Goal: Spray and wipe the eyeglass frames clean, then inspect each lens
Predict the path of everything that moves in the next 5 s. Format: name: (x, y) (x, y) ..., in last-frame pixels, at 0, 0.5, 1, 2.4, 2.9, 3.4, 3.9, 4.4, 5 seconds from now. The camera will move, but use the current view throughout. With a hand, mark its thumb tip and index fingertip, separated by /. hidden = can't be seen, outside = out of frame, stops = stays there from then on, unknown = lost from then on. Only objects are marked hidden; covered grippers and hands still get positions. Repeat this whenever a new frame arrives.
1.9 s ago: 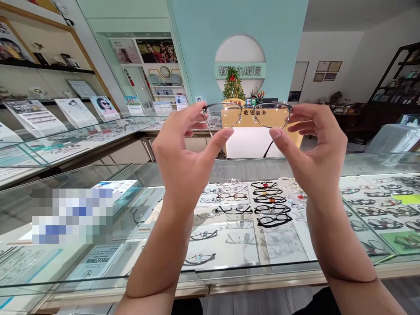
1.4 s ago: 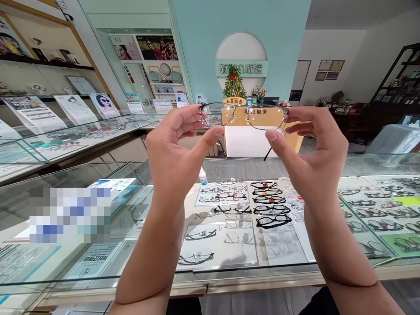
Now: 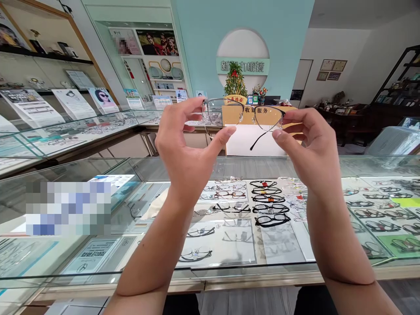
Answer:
thin dark-rimmed eyeglasses: (244, 115) (246, 114) (240, 114) (248, 120) (245, 120) (245, 120) (254, 124) (230, 135) (224, 213)
left hand: (237, 130)/(208, 101) (234, 128)/(211, 101) (234, 128)/(203, 99) (238, 134)/(206, 103) (242, 137)/(201, 99) (232, 126)/(201, 112) (235, 120)/(246, 136) (231, 134)/(248, 156) (224, 188)/(222, 188)
right hand: (275, 134)/(280, 120) (267, 134)/(283, 110) (279, 126)/(281, 108) (298, 112)/(289, 113) (294, 114)/(286, 114) (299, 114)/(284, 117) (252, 144)/(248, 139) (243, 154)/(235, 154) (229, 218)/(233, 221)

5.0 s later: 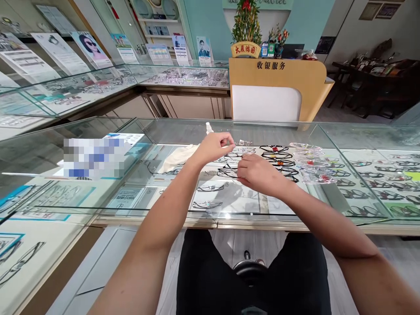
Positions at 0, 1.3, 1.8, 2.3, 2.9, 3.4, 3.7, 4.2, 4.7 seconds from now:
thin dark-rimmed eyeglasses: (233, 172) (240, 181) stops
black browline eyeglasses: (233, 155) (238, 138) (248, 139) (249, 137) (251, 140) (252, 140) (248, 137) (241, 132) (251, 140)
left hand: (233, 149)/(230, 149) (239, 139)/(236, 142) (250, 141)/(245, 144) (251, 148)/(246, 141) (254, 150)/(249, 145) (256, 152)/(250, 145) (254, 148)/(247, 142) (247, 140)/(240, 135) (255, 153)/(239, 138)
right hand: (238, 177)/(241, 180) (260, 145)/(260, 148) (251, 144)/(251, 148) (260, 139)/(260, 143) (260, 134)/(276, 124) (257, 139)/(271, 119) (265, 141)/(271, 119) (265, 147)/(263, 131) (246, 145)/(243, 144)

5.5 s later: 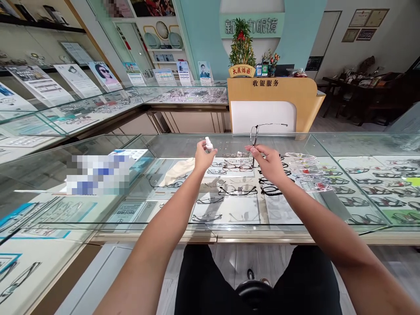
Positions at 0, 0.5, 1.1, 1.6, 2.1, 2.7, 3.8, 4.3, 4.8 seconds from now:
black browline eyeglasses: (254, 146) (256, 145) (241, 157) (251, 150) (257, 145) (258, 145) (262, 141) (260, 143) (255, 146)
small white spray bottle: (208, 146) (213, 142) (230, 156) (238, 157) (202, 143) (211, 147) stops
cream cleaning cloth: (179, 170) (179, 170) (179, 170) (179, 170) (179, 170) (179, 170) (187, 139) (243, 151) (247, 157)
left hand: (215, 150)/(207, 142) (210, 134)/(217, 140) (234, 148)/(230, 160) (242, 155)/(236, 164) (209, 148)/(206, 146) (205, 154)/(203, 147) (183, 130)/(184, 129) (242, 153)/(238, 153) (250, 155)/(244, 153)
right hand: (251, 147)/(246, 154) (254, 145)/(250, 155) (241, 160)/(235, 168) (250, 147)/(242, 156) (255, 144)/(247, 151) (255, 144)/(248, 151) (260, 140)/(252, 146) (258, 140)/(251, 147) (251, 146)/(246, 155)

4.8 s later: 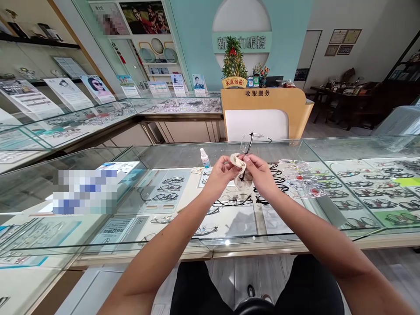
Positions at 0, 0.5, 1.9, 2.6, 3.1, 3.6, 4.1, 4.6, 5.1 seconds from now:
black browline eyeglasses: (247, 156) (244, 156) (241, 158) (241, 158) (248, 154) (238, 168) (236, 174) (238, 172) (242, 164)
cream cleaning cloth: (239, 168) (238, 171) (230, 171) (232, 173) (233, 165) (223, 165) (222, 166) (225, 166) (217, 161)
left hand: (243, 165)/(237, 163) (246, 170)/(245, 171) (240, 162)/(234, 174) (243, 165)/(241, 170) (223, 152)/(234, 158) (230, 159)/(236, 162) (233, 159)/(229, 170) (240, 169)/(235, 165) (211, 146)/(216, 151)
right hand: (243, 157)/(239, 165) (242, 158)/(234, 164) (240, 161)/(225, 162) (240, 161)/(232, 164) (249, 154)/(247, 162) (237, 168)/(239, 177) (233, 176)/(232, 183) (237, 170)/(237, 179) (242, 164)/(241, 172)

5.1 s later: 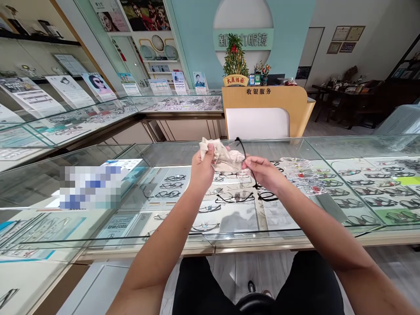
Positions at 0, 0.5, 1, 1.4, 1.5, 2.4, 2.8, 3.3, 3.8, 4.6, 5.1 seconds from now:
black browline eyeglasses: (245, 161) (252, 154) (248, 165) (251, 157) (249, 139) (246, 74) (246, 74) (262, 60) (260, 65) (259, 74) (251, 78)
cream cleaning cloth: (222, 156) (206, 153) (222, 165) (222, 156) (212, 140) (191, 89) (192, 96) (190, 91) (183, 94) (198, 98) (204, 97)
left hand: (214, 143)/(219, 149) (208, 144)/(210, 149) (244, 173)/(235, 147) (246, 164)/(227, 136) (244, 151)/(217, 118) (238, 92)/(192, 44) (239, 96)/(199, 50) (215, 80)/(208, 48) (223, 82)/(203, 61) (240, 96)/(215, 68) (243, 99)/(216, 72)
right hand: (246, 161)/(244, 169) (254, 152)/(254, 162) (248, 164)/(251, 174) (260, 146)/(254, 158) (277, 125)/(266, 127) (267, 104)/(302, 45) (268, 101)/(292, 61) (282, 92)/(309, 57) (279, 93)/(303, 62) (278, 95)/(301, 56) (270, 101)/(298, 46)

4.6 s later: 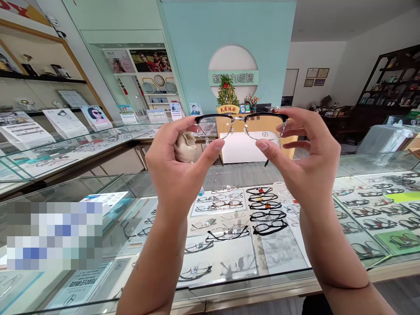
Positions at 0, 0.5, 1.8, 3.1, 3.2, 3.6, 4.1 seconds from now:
black browline eyeglasses: (240, 126) (234, 127) (231, 127) (231, 127) (231, 127) (234, 129) (236, 129)
cream cleaning cloth: (186, 147) (193, 143) (186, 147) (191, 147) (191, 147) (191, 147) (194, 146)
left hand: (225, 143)/(202, 122) (229, 143)/(204, 121) (227, 141)/(193, 126) (230, 148)/(187, 124) (228, 148)/(187, 123) (231, 151)/(186, 121) (227, 143)/(192, 118)
right hand: (258, 142)/(273, 113) (253, 146)/(269, 109) (253, 143)/(261, 119) (268, 128)/(262, 113) (269, 127)/(262, 114) (278, 124)/(267, 119) (280, 124)/(269, 117)

